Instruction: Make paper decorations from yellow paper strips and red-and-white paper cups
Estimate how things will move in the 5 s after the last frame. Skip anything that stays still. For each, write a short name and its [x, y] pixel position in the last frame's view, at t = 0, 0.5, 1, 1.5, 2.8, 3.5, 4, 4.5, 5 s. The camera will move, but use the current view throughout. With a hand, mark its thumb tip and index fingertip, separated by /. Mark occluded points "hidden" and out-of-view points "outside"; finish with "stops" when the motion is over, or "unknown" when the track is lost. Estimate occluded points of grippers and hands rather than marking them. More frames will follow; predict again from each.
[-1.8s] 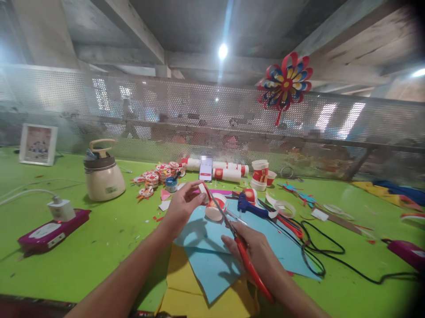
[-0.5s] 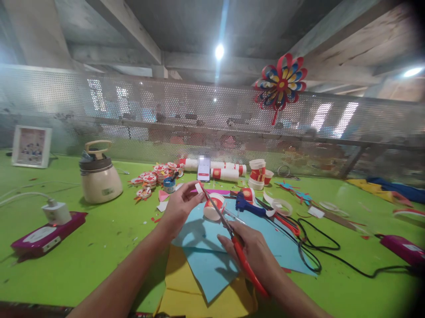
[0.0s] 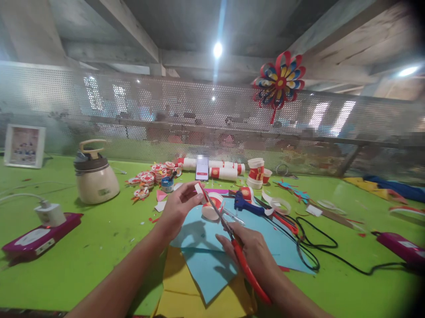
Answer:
right hand: [221, 238]/[223, 234] [222, 237]/[224, 237] [220, 238]/[222, 235] [223, 236]/[224, 238] [235, 242]/[224, 236] stops

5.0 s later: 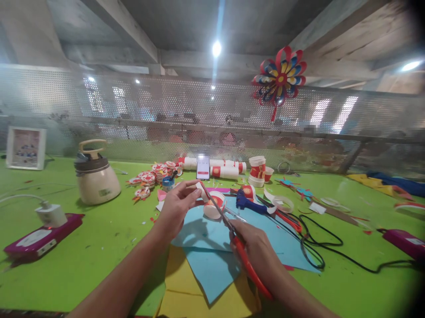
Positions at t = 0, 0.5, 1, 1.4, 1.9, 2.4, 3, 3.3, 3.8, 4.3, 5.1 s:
right hand: [238, 240]/[224, 232] [238, 241]/[223, 233] [236, 241]/[225, 236] [230, 240]/[224, 236] [236, 243]/[228, 244] [237, 240]/[227, 238] [237, 240]/[226, 240] [238, 241]/[227, 239] [239, 241]/[226, 237] [238, 240]/[228, 241] [238, 241]/[223, 235]

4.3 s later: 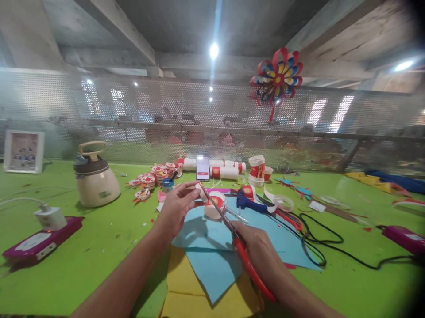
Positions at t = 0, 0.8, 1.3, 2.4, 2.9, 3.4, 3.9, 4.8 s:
right hand: [239, 240]/[230, 241] [240, 241]/[224, 235] [237, 239]/[225, 232] [238, 242]/[228, 243] [239, 241]/[224, 233] [240, 240]/[227, 237] [239, 239]/[228, 238] [241, 240]/[229, 239]

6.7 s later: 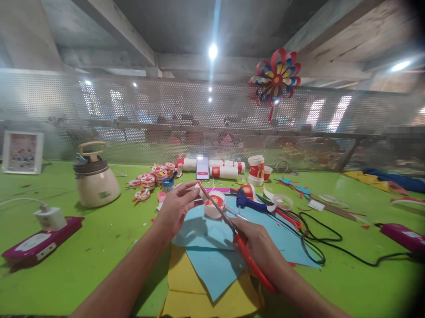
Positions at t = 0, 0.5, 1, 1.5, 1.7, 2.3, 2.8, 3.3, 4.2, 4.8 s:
right hand: [238, 238]/[226, 232] [239, 239]/[225, 232] [239, 237]/[230, 242] [238, 238]/[223, 227] [240, 239]/[223, 231] [239, 238]/[227, 238] [239, 238]/[227, 235] [239, 238]/[226, 234] [237, 235]/[225, 230] [238, 238]/[225, 234]

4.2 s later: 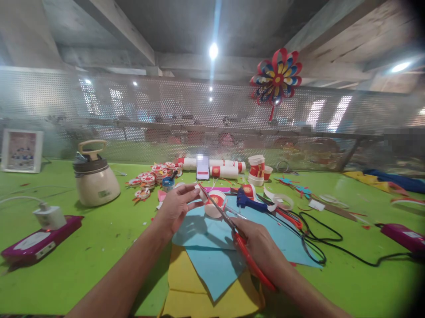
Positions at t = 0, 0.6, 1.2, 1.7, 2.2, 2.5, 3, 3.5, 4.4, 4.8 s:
right hand: [238, 235]/[225, 230] [239, 237]/[226, 234] [239, 236]/[226, 229] [240, 237]/[228, 235] [240, 238]/[227, 234] [240, 238]/[225, 228] [240, 237]/[231, 241] [240, 238]/[226, 230] [240, 238]/[227, 233] [241, 238]/[225, 227]

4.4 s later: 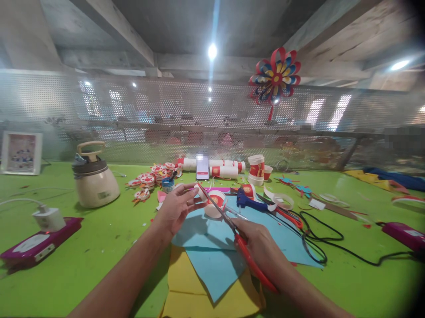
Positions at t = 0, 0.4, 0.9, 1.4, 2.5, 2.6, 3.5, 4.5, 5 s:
right hand: [240, 238]/[227, 233] [241, 239]/[225, 227] [241, 237]/[230, 239] [240, 237]/[227, 234] [239, 234]/[228, 231] [240, 236]/[228, 228] [239, 236]/[228, 232] [241, 235]/[227, 224] [240, 236]/[227, 226]

